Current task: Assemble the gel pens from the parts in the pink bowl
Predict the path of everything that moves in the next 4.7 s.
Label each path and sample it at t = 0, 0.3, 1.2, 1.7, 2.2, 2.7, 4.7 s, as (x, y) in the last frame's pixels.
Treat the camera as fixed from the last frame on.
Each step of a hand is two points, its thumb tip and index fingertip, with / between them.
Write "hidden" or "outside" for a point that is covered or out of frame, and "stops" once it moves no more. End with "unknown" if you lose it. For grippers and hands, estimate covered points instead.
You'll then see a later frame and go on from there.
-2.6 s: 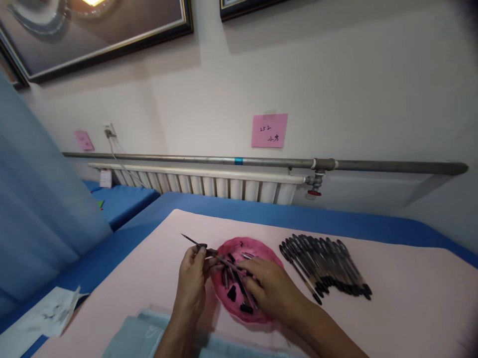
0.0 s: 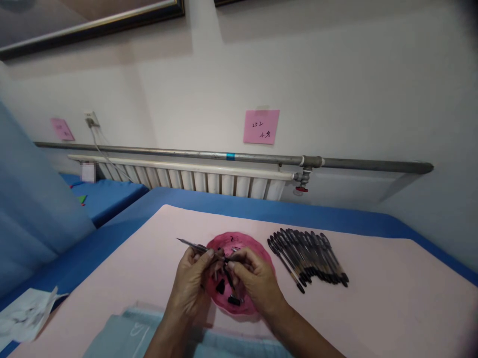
clear gel pen barrel: (200, 249) (202, 250) (202, 250) (204, 251) (204, 251) (201, 259) (196, 268)
left hand: (218, 249)/(209, 248) (220, 251)/(210, 250) (219, 251)/(210, 250) (219, 252)/(211, 250) (219, 252)/(213, 253) (202, 246)/(202, 241) (200, 243)/(206, 247)
right hand: (230, 262)/(231, 262) (232, 260)/(228, 259) (232, 267)/(225, 257) (231, 268)/(224, 257) (230, 271)/(221, 265) (254, 241)/(251, 241) (224, 251)/(218, 254)

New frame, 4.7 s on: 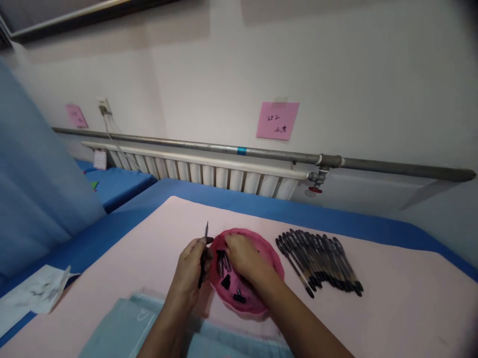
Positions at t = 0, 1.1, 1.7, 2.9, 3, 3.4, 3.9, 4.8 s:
clear gel pen barrel: (203, 261) (223, 248) (217, 255) (207, 256) (207, 256) (207, 256) (211, 257) (223, 263)
black rubber pen grip: hidden (234, 226) (225, 237) (212, 238) (213, 238) (213, 238) (217, 240) (231, 253)
left hand: (209, 236)/(213, 241) (228, 247)/(225, 259) (228, 247)/(227, 241) (214, 240)/(211, 246) (214, 240)/(212, 246) (214, 239)/(213, 247) (219, 241)/(217, 249) (231, 253)/(226, 262)
right hand: (231, 246)/(224, 249) (236, 228)/(235, 221) (226, 238)/(227, 229) (235, 284)/(226, 288) (235, 285)/(226, 287) (245, 277)/(241, 284) (237, 283)/(233, 287) (242, 240)/(245, 236)

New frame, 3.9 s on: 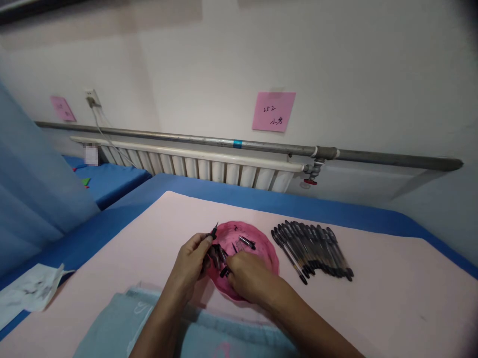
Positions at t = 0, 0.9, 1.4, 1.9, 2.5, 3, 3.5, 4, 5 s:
clear gel pen barrel: (207, 251) (219, 256) (219, 257) (220, 259) (221, 257) (219, 258) (220, 258) (219, 256) (209, 257)
black rubber pen grip: (213, 234) (227, 245) (228, 246) (229, 249) (229, 246) (228, 247) (227, 247) (227, 244) (216, 234)
left hand: (215, 234)/(213, 242) (227, 245)/(222, 255) (227, 247)/(223, 256) (228, 249)/(223, 259) (228, 247)/(221, 257) (227, 246)/(222, 256) (228, 245)/(223, 256) (227, 246)/(225, 254) (219, 242)/(219, 246)
right hand: (234, 274)/(230, 279) (238, 233)/(241, 229) (240, 236)/(241, 231) (238, 241)/(237, 230) (234, 230)/(231, 229) (233, 237)/(235, 241) (230, 239)/(230, 241) (233, 238)/(232, 239) (247, 245)/(242, 250)

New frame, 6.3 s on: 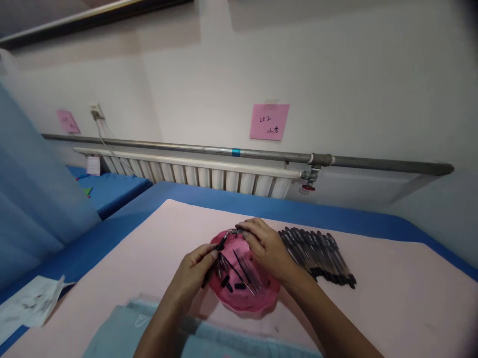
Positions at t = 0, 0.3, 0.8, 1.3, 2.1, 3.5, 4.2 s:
clear gel pen barrel: (214, 261) (215, 260) (219, 261) (216, 254) (310, 256) hidden hidden
clear and black pen cap: (235, 232) (237, 233) (232, 245) (220, 229) hidden hidden hidden
black rubber pen grip: (221, 244) (223, 247) (224, 253) (218, 244) hidden hidden hidden
clear gel pen barrel: hidden hidden hidden hidden (247, 271) (234, 248) (202, 255)
left hand: (219, 248)/(223, 250) (224, 254)/(226, 259) (223, 259)/(228, 252) (224, 251)/(221, 242) (212, 245)/(209, 239) (221, 245)/(223, 241) (202, 237)/(210, 232)
right hand: (246, 232)/(234, 229) (250, 231)/(237, 230) (244, 241)/(229, 239) (229, 250)/(225, 246) (312, 249)/(304, 248) (240, 253)/(235, 257) unknown

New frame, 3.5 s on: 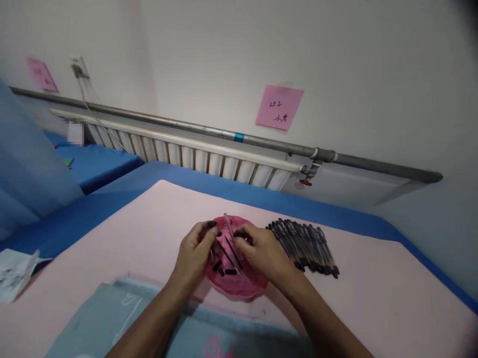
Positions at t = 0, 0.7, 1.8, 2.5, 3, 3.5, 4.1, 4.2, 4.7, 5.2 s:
clear gel pen barrel: (232, 235) (199, 239) (219, 248) (210, 245) (212, 246) (220, 257) (219, 255) (218, 255) (216, 252) (211, 251)
black rubber pen grip: (231, 271) (231, 271) (231, 271) (228, 270) (235, 237) (237, 232) (232, 236) (229, 238) (225, 240) (220, 236)
left hand: (218, 230)/(220, 227) (200, 220)/(207, 216) (225, 245)/(232, 242) (218, 234)/(215, 245) (218, 236)/(217, 247) (228, 247)/(220, 259) (228, 249)/(224, 252) (227, 247)/(225, 248) (227, 245)/(226, 230) (218, 233)/(217, 246)

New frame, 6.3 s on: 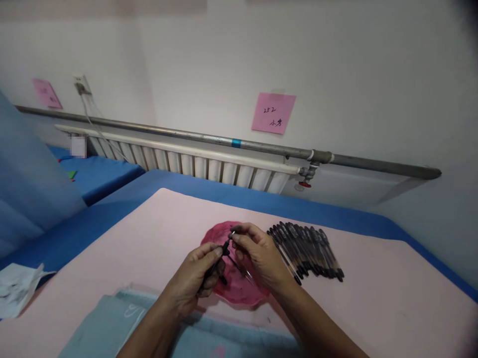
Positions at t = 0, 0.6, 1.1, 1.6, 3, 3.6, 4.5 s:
clear gel pen barrel: (216, 262) (215, 265) (215, 263) (215, 263) (215, 260) (239, 244) (245, 237)
black rubber pen grip: (226, 247) (225, 249) (225, 246) (225, 247) (223, 242) (249, 228) (254, 224)
left hand: (224, 248)/(220, 256) (224, 248)/(222, 254) (224, 247)/(221, 254) (224, 246)/(222, 254) (220, 244)/(221, 252) (221, 263)/(226, 265) (207, 241)/(204, 233)
right hand: (233, 234)/(233, 231) (230, 241)/(230, 237) (228, 238)/(226, 235) (228, 238)/(227, 236) (225, 239)/(225, 243) (251, 219)/(252, 225) (258, 216)/(258, 220)

